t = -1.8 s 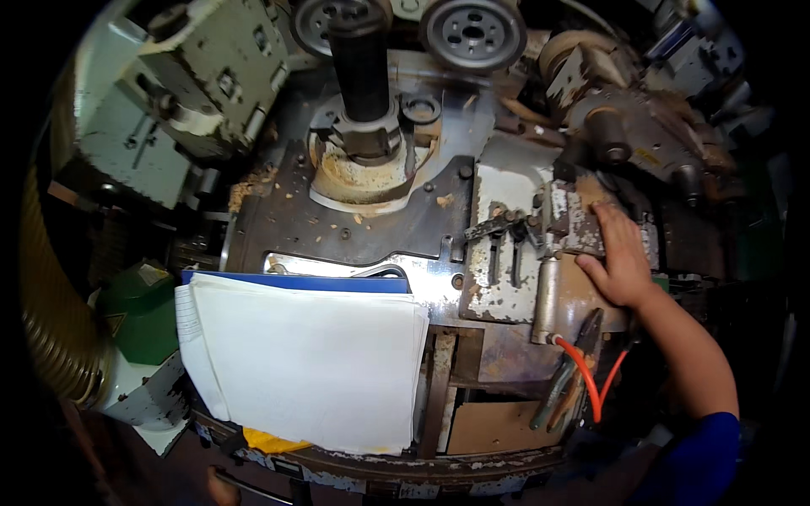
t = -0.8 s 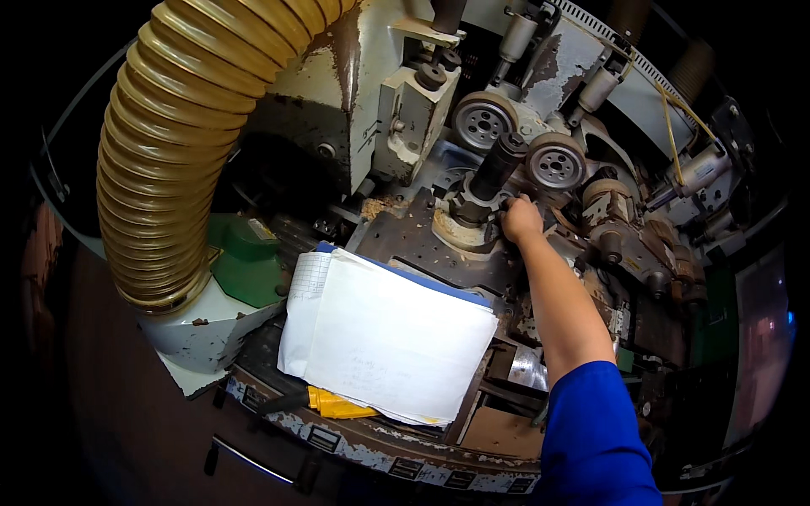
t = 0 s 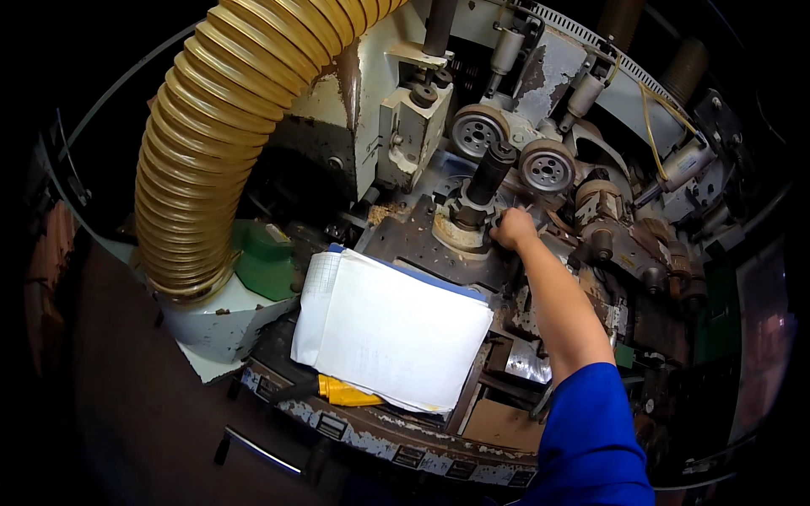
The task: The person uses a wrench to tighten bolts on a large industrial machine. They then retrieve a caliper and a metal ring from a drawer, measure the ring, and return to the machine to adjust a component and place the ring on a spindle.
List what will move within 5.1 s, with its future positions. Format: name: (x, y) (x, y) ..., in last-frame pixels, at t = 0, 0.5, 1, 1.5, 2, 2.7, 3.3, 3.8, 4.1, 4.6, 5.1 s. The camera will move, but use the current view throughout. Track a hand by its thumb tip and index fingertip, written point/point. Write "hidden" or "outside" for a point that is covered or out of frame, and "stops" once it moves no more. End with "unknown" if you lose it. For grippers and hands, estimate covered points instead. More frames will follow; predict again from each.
metal spacer ring: (500, 220) (393, 478) outside (281, 380) (288, 370) outside outside (174, 378) (144, 253) (144, 222) hidden
left hand: outside outside/(331, 501) outside/(355, 495) (292, 397)/(275, 361) (296, 382)/(285, 356) outside outside (181, 392)/(173, 364) (144, 263)/(139, 240) (148, 226)/(144, 212) (184, 402)/(179, 372)
right hand: (494, 232)/(506, 224) (408, 497)/(404, 486) outside outside/(385, 496) outside outside outside (276, 487)/(282, 461) (277, 481)/(291, 469) (286, 500)/(305, 496) (300, 484)/(319, 479)

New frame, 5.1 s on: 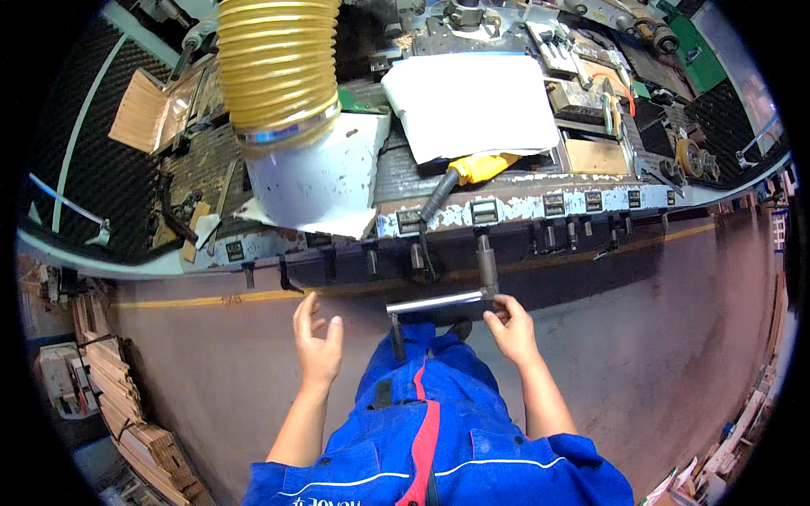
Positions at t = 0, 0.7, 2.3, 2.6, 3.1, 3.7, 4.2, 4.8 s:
blue clipboard with white papers: (471, 106) (471, 106) (471, 106) (471, 106) (480, 105) (513, 94) (602, 59) (544, 160)
left hand: (336, 319)/(312, 293) (439, 287)/(411, 261) (434, 180)/(391, 152) (424, 170)/(388, 146) (431, 176)/(400, 155) (513, 129)/(496, 123) (625, 129)/(594, 97) (518, 200)/(481, 186)
right hand: (487, 314)/(497, 297) (541, 186)/(557, 174) (562, 76)/(559, 70) (651, 163)/(651, 159) (646, 231)/(648, 227) (593, 126)/(566, 129) (647, 117)/(621, 100) (573, 194)/(561, 196)

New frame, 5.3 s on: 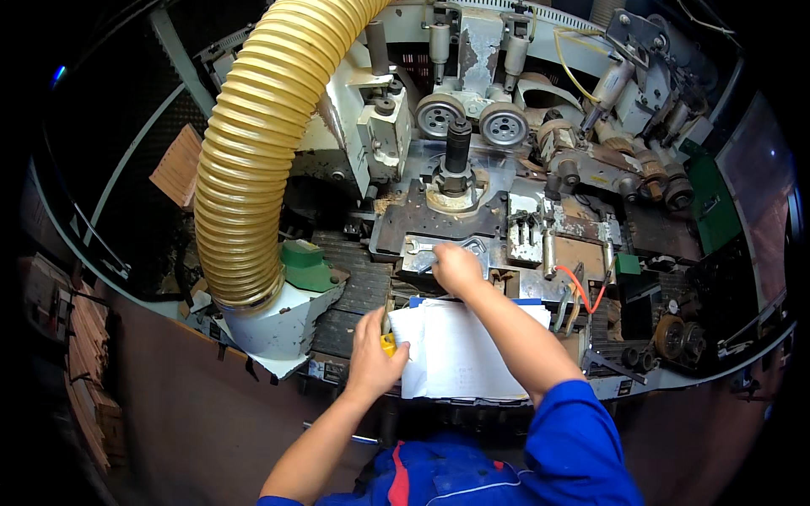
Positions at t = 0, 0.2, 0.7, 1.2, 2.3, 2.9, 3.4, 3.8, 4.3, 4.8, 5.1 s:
open-end steel wrench: (433, 249) (423, 250) (462, 130) (454, 100) hidden (503, 279) (488, 245) (476, 215) (475, 225) (456, 166) (433, 71)
L-shaped hex key: (466, 247) (460, 253) hidden hidden hidden (468, 286) (451, 253) stops
left hand: (405, 344)/(380, 309) (376, 293)/(357, 247) (354, 138)/(350, 100) (354, 124)/(361, 100) (334, 154)/(335, 130) (346, 155)/(343, 130) (349, 147)/(345, 122) (354, 133)/(352, 109) (350, 136)/(350, 113) (356, 141)/(354, 115) (359, 141)/(357, 114)
right hand: (439, 261)/(442, 259) (422, 243)/(423, 245) (451, 136)/(456, 135) (487, 100)/(477, 100) (497, 308)/(501, 311) (507, 289)/(504, 274) (488, 250)/(489, 235) (474, 225)/(473, 208) (475, 219)/(444, 228) (461, 153)/(450, 188) (440, 75)/(437, 75)

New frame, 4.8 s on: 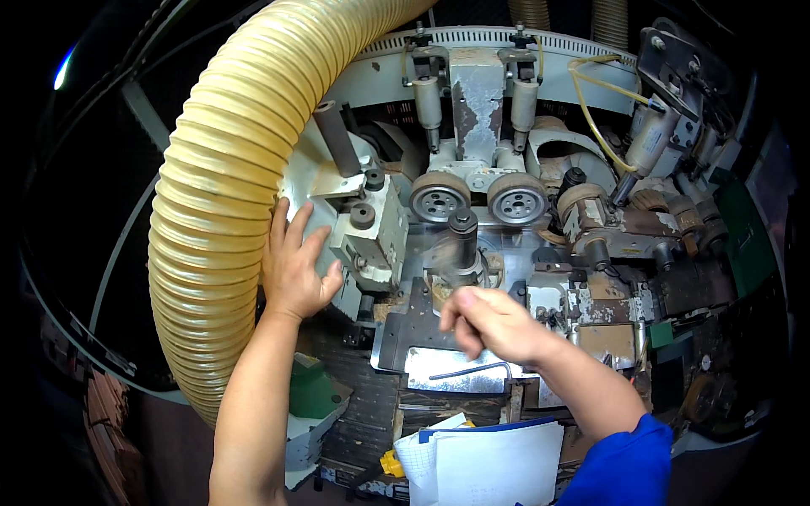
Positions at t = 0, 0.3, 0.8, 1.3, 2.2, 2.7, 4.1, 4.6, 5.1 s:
open-end steel wrench: (453, 307) (423, 149) (356, 112) (356, 112) (355, 113) (347, 112) (589, 367) (620, 450) (617, 453)
left hand: (333, 264)/(326, 231) (335, 265)/(329, 230) (336, 271)/(323, 237) (337, 272)/(327, 236) (341, 271)/(328, 235) (339, 273)/(327, 237) (396, 386)/(390, 356) outside outside
right hand: (459, 291)/(447, 330) (431, 156)/(428, 153) (365, 121)/(364, 123) (345, 122)/(346, 121) (368, 120)/(370, 120) (355, 121)/(356, 123) (574, 385)/(571, 381) (604, 458)/(611, 456) (602, 457)/(613, 453)

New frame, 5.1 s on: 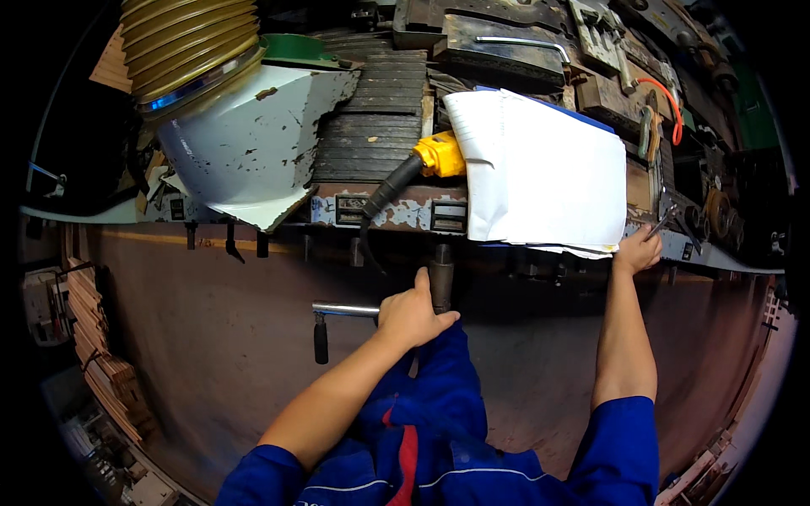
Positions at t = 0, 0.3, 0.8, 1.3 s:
steel crank handle with black grip: (376, 311) (371, 322) (313, 344) (298, 313)
left hand: (456, 317)/(422, 274) (449, 330)/(421, 302) (386, 336)/(355, 312) (377, 317)/(346, 292)

